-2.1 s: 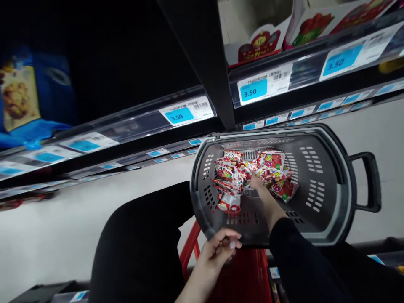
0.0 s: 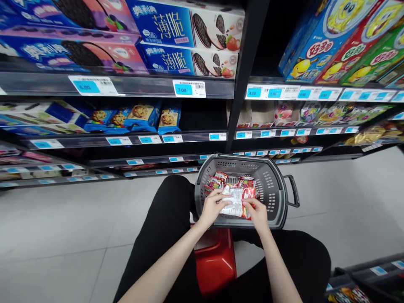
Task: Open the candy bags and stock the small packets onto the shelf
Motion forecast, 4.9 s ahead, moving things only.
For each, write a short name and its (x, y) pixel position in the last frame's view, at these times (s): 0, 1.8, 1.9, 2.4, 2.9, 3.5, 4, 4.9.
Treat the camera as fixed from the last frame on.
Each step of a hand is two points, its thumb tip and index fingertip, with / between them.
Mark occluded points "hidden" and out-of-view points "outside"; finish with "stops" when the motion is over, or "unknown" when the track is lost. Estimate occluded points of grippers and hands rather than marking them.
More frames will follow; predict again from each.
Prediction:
red and white strawberry gummy packet: (237, 202) hidden hidden hidden hidden hidden hidden (240, 186)

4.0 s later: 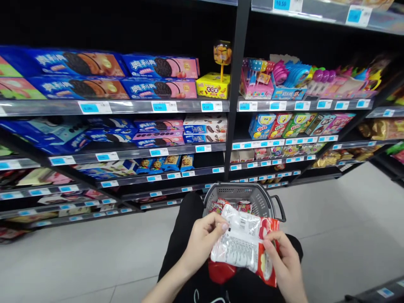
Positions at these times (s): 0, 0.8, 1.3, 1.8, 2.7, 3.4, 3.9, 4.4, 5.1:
red and white strawberry gummy packet: (245, 242) (232, 196) (212, 209) (219, 204) hidden hidden hidden hidden hidden
red and white strawberry gummy packet: hidden hidden hidden (246, 213) (237, 193) (240, 199) stops
left hand: (229, 224)/(225, 230) (224, 197)/(220, 203) (217, 186)/(218, 185) (218, 198)/(217, 197) (233, 194)/(235, 194) (231, 201)/(234, 188) (232, 205)/(236, 193) (231, 196)/(232, 199) (229, 197)/(231, 196)
right hand: (265, 242)/(267, 246) (242, 197)/(245, 199) (215, 213)/(215, 214) (249, 213)/(249, 214) (240, 199)/(244, 201) (246, 201)/(250, 193) (245, 201)/(248, 200) (243, 200)/(245, 201) (245, 198)/(247, 199)

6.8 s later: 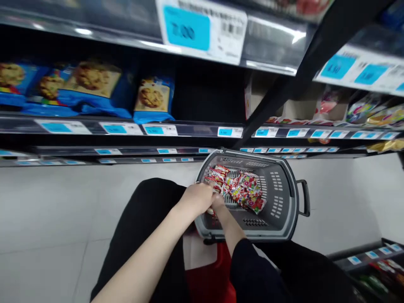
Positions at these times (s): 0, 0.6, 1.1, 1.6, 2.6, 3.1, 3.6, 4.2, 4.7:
red and white gummy packet: hidden (255, 195) (250, 191) (268, 189) (302, 213) (297, 221) (291, 215) (291, 218) (298, 230)
left hand: (216, 194)/(212, 187) (228, 196)/(226, 189) (228, 195)/(226, 188) (252, 197)/(243, 165) (272, 209)/(262, 171) (268, 213)/(273, 187) (268, 203)/(270, 189) (265, 195)/(262, 198) (265, 199)/(265, 194)
right hand: (206, 191)/(208, 188) (257, 205)/(258, 203) (255, 202)/(251, 203) unknown

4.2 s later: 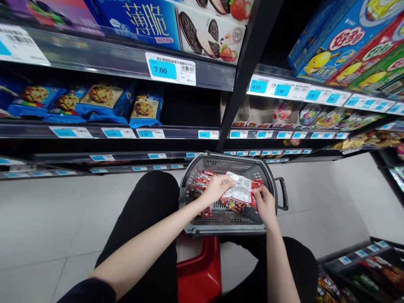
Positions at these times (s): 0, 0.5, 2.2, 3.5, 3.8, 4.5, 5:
red and white gummy packet: (242, 189) (243, 194) (203, 199) hidden (201, 212) stops
red and white strawberry gummy packet: hidden hidden hidden (234, 178) (237, 187) (245, 197) (245, 197)
left hand: (235, 183)/(234, 187) (234, 186)/(235, 183) (207, 185)/(203, 181) (232, 184)/(232, 180) (228, 194)/(235, 180) (236, 196)/(241, 179) (236, 187)/(240, 184)
right hand: (255, 189)/(254, 194) (257, 193)/(258, 192) (197, 203)/(198, 200) (237, 192)/(241, 195) (258, 198)/(263, 195) (254, 206)/(261, 190) (259, 200)/(256, 199)

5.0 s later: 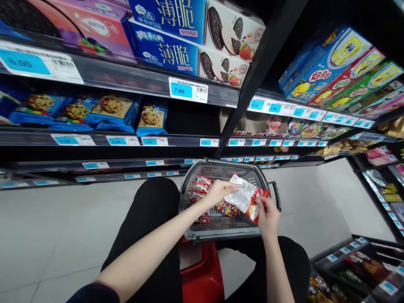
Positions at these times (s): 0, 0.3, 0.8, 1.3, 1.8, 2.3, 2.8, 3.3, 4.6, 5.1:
red and white strawberry gummy packet: (247, 198) (245, 196) (245, 193) (246, 182) (214, 187) (199, 211) (200, 218) stops
orange-red and white candy packet: hidden hidden hidden hidden hidden hidden (232, 198) (232, 197) (244, 193) (246, 193)
left hand: (237, 190)/(240, 187) (235, 187)/(236, 189) (230, 182)/(234, 181) (230, 179)/(224, 187) (206, 173)/(203, 173) (208, 179)/(204, 177) (211, 184)/(209, 182) (216, 185)/(215, 183) (236, 188)/(237, 190) (236, 187)/(235, 184)
right hand: (258, 200)/(255, 200) (257, 197)/(255, 199) (263, 199)/(260, 197) (257, 182)/(257, 185) (222, 188)/(219, 187) (198, 194)/(199, 191) (238, 202)/(236, 202) (236, 196)/(234, 194) (253, 194)/(250, 196) (256, 194)/(256, 194)

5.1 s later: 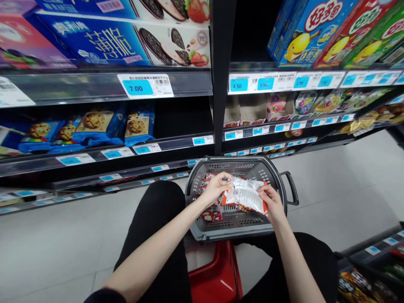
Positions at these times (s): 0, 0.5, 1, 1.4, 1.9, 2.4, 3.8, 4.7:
orange-red and white candy packet: (245, 194) (247, 186) (234, 187) (205, 193) (212, 192) (212, 192) hidden hidden
orange-red and white candy packet: hidden hidden hidden hidden (237, 176) (238, 180) (244, 221) (241, 214)
left hand: (235, 186)/(234, 182) (235, 188)/(238, 187) (222, 182)/(215, 190) (201, 182)/(195, 182) (203, 184)/(198, 181) (208, 185)/(204, 181) (239, 206)/(241, 190) (235, 190)/(232, 196)
right hand: (259, 192)/(260, 191) (262, 191)/(261, 189) (242, 188)/(241, 186) (206, 200)/(206, 202) unknown

